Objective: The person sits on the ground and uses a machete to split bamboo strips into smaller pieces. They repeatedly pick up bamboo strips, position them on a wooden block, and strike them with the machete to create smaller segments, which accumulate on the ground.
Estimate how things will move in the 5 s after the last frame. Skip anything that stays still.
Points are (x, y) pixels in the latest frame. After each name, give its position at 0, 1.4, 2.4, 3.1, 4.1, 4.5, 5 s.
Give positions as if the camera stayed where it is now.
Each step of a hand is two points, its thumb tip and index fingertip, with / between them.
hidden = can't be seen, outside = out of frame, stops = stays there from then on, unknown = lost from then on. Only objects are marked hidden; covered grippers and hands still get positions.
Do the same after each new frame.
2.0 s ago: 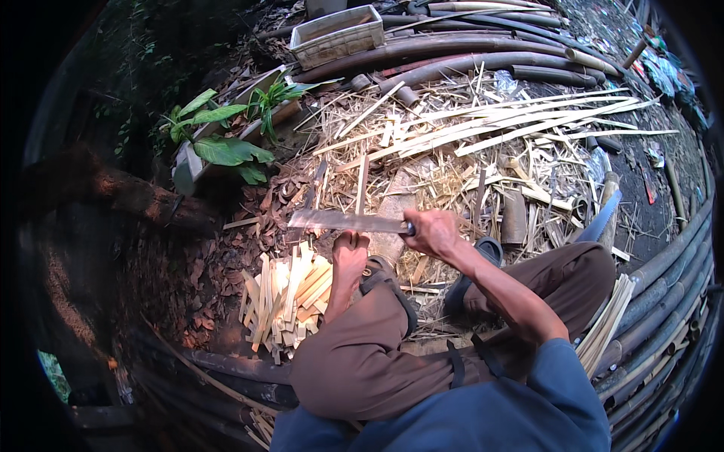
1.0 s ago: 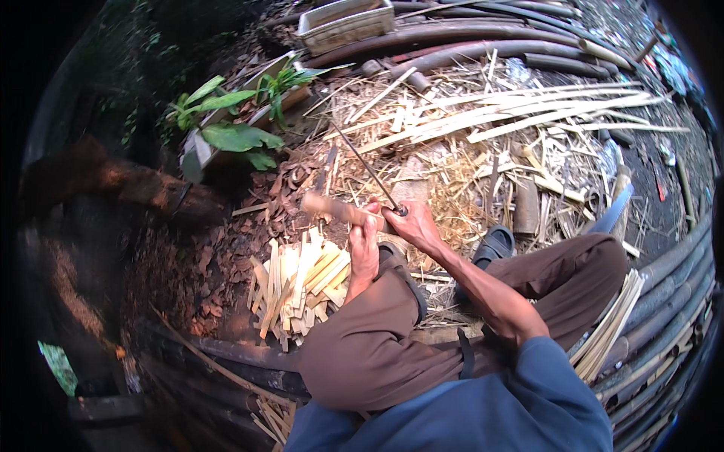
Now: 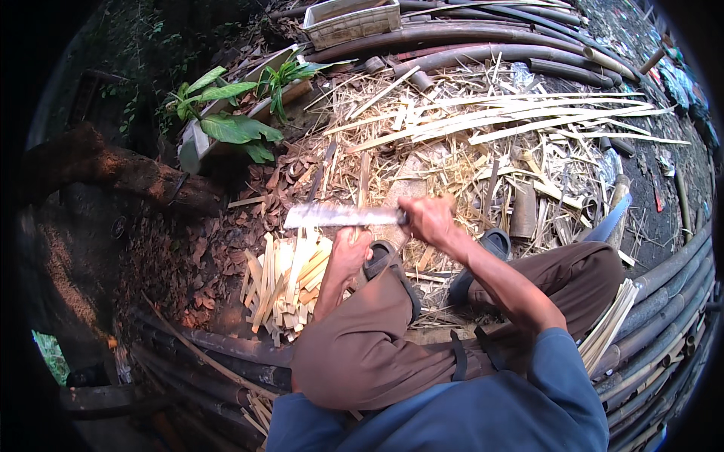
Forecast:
machete: (353, 216) hidden (369, 180) (410, 185) (415, 185) (430, 191) (396, 194)
short bamboo strip: (363, 194) (354, 226) (342, 225) (343, 223) (317, 234) (376, 211) (386, 214)
left hand: (366, 236)/(369, 235) (346, 268)/(346, 242) (357, 235)/(364, 223) (351, 258)/(348, 236) (306, 223)/(302, 213) (369, 202)/(363, 196) (406, 216)/(398, 206)
right hand: (403, 210)/(408, 207) (435, 176)/(441, 171) (385, 213)/(391, 209) (413, 185)/(416, 187) (408, 196)/(414, 198) (434, 231)/(442, 209) (418, 218)/(416, 207)

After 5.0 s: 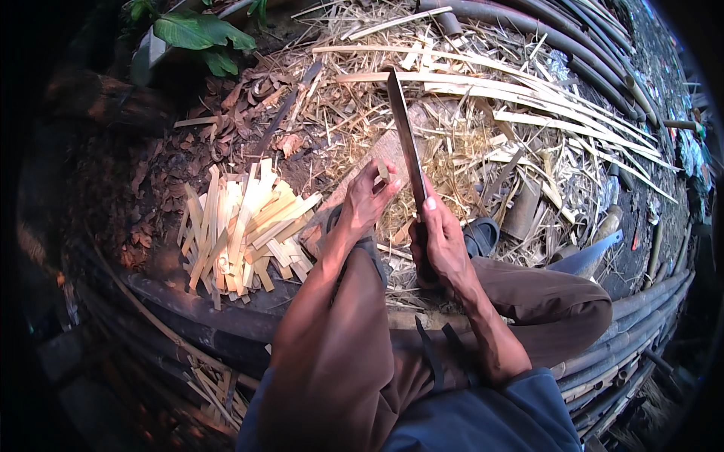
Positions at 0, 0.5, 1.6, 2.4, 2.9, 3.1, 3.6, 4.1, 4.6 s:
machete: (411, 158) (418, 162) (408, 142) (377, 201) (395, 191) (405, 196) (430, 168) (430, 160) (421, 161)
short bamboo strip: (382, 172) (408, 185) (410, 182) (366, 187) (365, 176) (371, 177) (380, 168) (403, 174) (411, 182)
left hand: (407, 182)/(402, 167) (413, 195)/(412, 176) (413, 192)/(413, 170) (342, 183)/(347, 192) (339, 180)/(344, 190) (338, 171)/(345, 179) (352, 160)/(380, 153) (420, 181)/(409, 167) (418, 193)/(417, 172)
right hand: (435, 202)/(429, 180) (436, 199)/(416, 211) (422, 212)/(420, 184) (387, 224)/(388, 233) (402, 219)/(399, 233) (415, 218)/(410, 230) (428, 212)/(433, 188) (444, 200)/(425, 202) (438, 201)/(419, 213)

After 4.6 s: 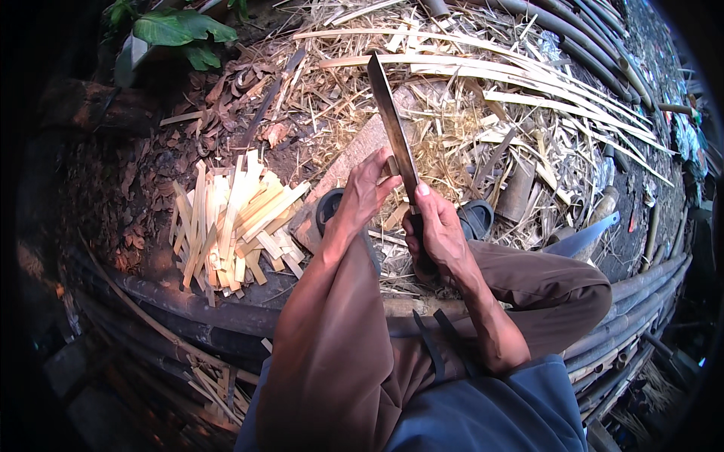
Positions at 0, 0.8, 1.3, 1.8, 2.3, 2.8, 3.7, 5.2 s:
machete: (399, 145) (395, 139) (385, 138) (382, 131) (393, 107) (373, 136) (381, 150) (366, 179)
short bamboo strip: (391, 167) (393, 165) (387, 166) (385, 165) (378, 150) (381, 174) (394, 150) (332, 129)
left hand: (399, 179)/(397, 157) (400, 174)/(399, 152) (392, 177)/(390, 151) (388, 174)/(383, 158) (363, 204)/(335, 165) (355, 179)/(334, 155) (411, 140)/(405, 134) (303, 102)/(302, 110)
right hand: (421, 186)/(401, 199) (416, 187)/(400, 167) (405, 193)/(397, 169) (405, 192)/(399, 165) (418, 197)/(410, 159) (394, 184)/(401, 169) (396, 185)/(399, 184) (393, 217)/(401, 199)

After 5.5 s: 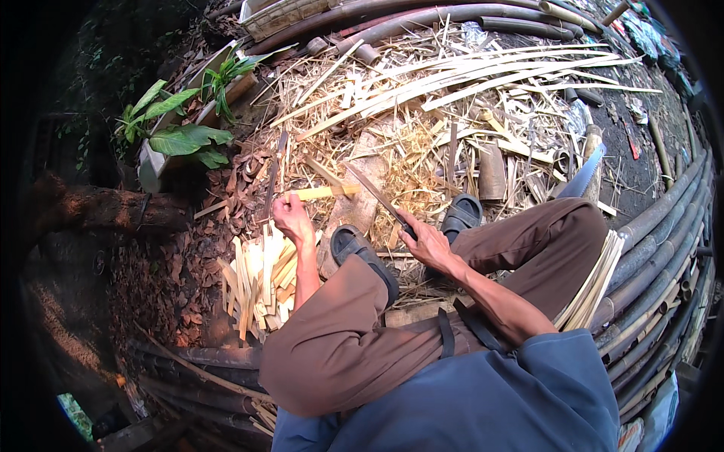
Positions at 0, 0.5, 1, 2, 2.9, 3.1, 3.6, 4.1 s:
machete: (381, 199) (378, 219) (376, 219) (380, 213) (382, 212) (384, 212) (329, 229) (374, 216)
short bamboo strip: (317, 193) (341, 198) (332, 202) (263, 285) hidden hidden hidden hidden
short bamboo strip: (327, 175) (327, 175) (327, 175) (327, 175) (313, 192) (316, 200) (330, 207) (337, 204)
left hand: (293, 194)/(294, 198) (317, 199)/(329, 204) (308, 203)/(319, 210) (259, 302)/(247, 310) (305, 194)/(304, 192) (306, 201)/(310, 201) (301, 213)/(314, 220) (310, 209)/(322, 207)
right hand: (402, 234)/(400, 213) (384, 235)/(394, 243) (387, 238)/(395, 240) (395, 231)/(404, 242) (400, 240)/(406, 252) (396, 239)/(406, 249) (358, 256)/(370, 258) (387, 237)/(393, 241)

